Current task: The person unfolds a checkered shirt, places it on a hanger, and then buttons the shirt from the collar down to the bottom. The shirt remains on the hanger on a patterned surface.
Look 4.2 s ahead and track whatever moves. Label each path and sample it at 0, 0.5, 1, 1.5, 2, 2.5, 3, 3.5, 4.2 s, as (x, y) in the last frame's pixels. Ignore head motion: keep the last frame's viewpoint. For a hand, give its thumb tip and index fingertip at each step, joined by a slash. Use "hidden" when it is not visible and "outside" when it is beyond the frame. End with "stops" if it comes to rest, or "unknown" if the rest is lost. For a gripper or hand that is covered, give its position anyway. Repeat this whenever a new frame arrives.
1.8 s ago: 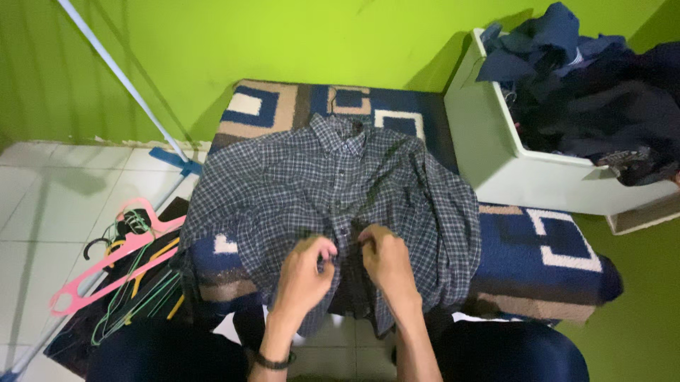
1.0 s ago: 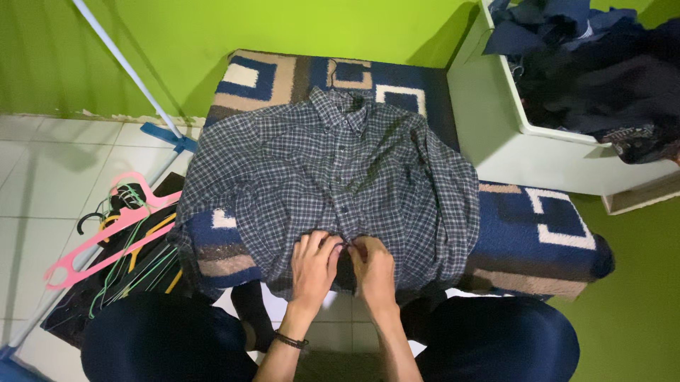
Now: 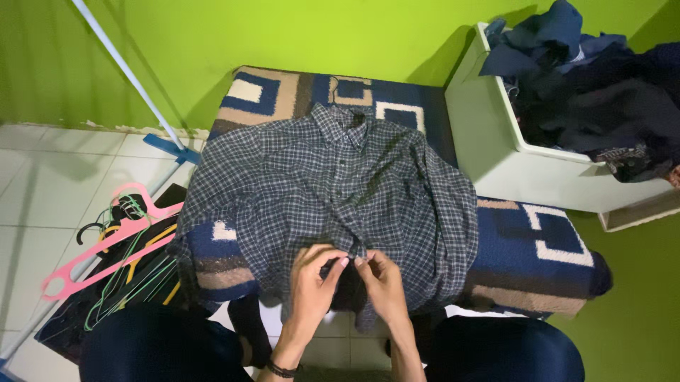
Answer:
left hand: (345, 260)/(343, 253) (347, 258)/(347, 251) (345, 256)/(345, 246) (346, 256)/(343, 247) (339, 254)/(335, 242) (342, 253)/(339, 254) (342, 257)/(340, 261) (354, 221)/(356, 206) (318, 219)/(322, 216)
right hand: (358, 260)/(357, 264) (358, 258)/(358, 253) (360, 262)/(352, 256) (354, 262)/(354, 255) (349, 263)/(351, 255) (348, 264)/(349, 254) (351, 259)/(349, 258) (372, 212)/(363, 216) (359, 217)/(367, 213)

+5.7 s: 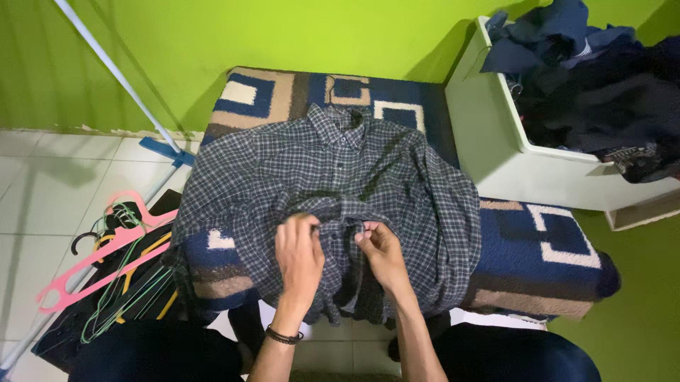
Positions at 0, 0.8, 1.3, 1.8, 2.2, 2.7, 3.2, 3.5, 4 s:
left hand: (318, 235)/(318, 223) (339, 240)/(337, 234) (346, 241)/(348, 229) (345, 241)/(344, 236) (342, 241)/(344, 233) (338, 237)/(336, 230) (333, 237)/(334, 228) (338, 238)/(337, 228) (341, 237)/(338, 242)
right hand: (358, 236)/(360, 229) (352, 242)/(352, 234) (355, 243)/(357, 230) (357, 245)/(356, 232) (357, 245)/(355, 234) (347, 245)/(347, 237) (342, 248)/(346, 243) (344, 246)/(352, 241) (347, 246)/(352, 245)

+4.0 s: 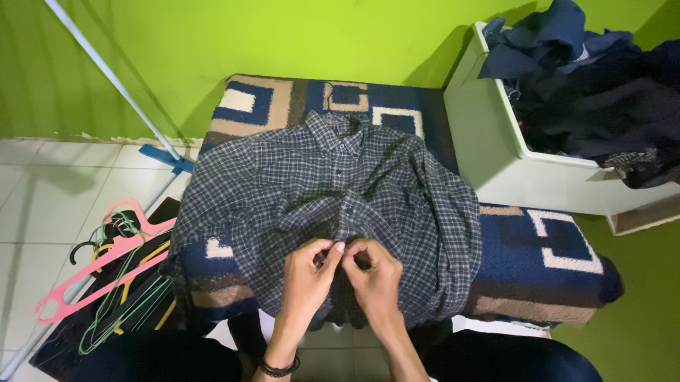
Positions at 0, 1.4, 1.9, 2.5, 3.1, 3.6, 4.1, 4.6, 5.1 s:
left hand: (340, 244)/(338, 248) (351, 262)/(363, 228) (342, 256)/(339, 241) (323, 245)/(328, 241) (340, 256)/(337, 250) (334, 254)/(337, 250) (336, 252)/(336, 246) (358, 262)/(352, 255) (357, 266)/(355, 261)
right hand: (347, 252)/(352, 251) (356, 245)/(358, 222) (366, 252)/(372, 241) (363, 250)/(365, 251) (354, 261)/(365, 244) (359, 265)/(370, 246) (359, 260)/(361, 248) (369, 258)/(375, 253) (370, 270)/(378, 250)

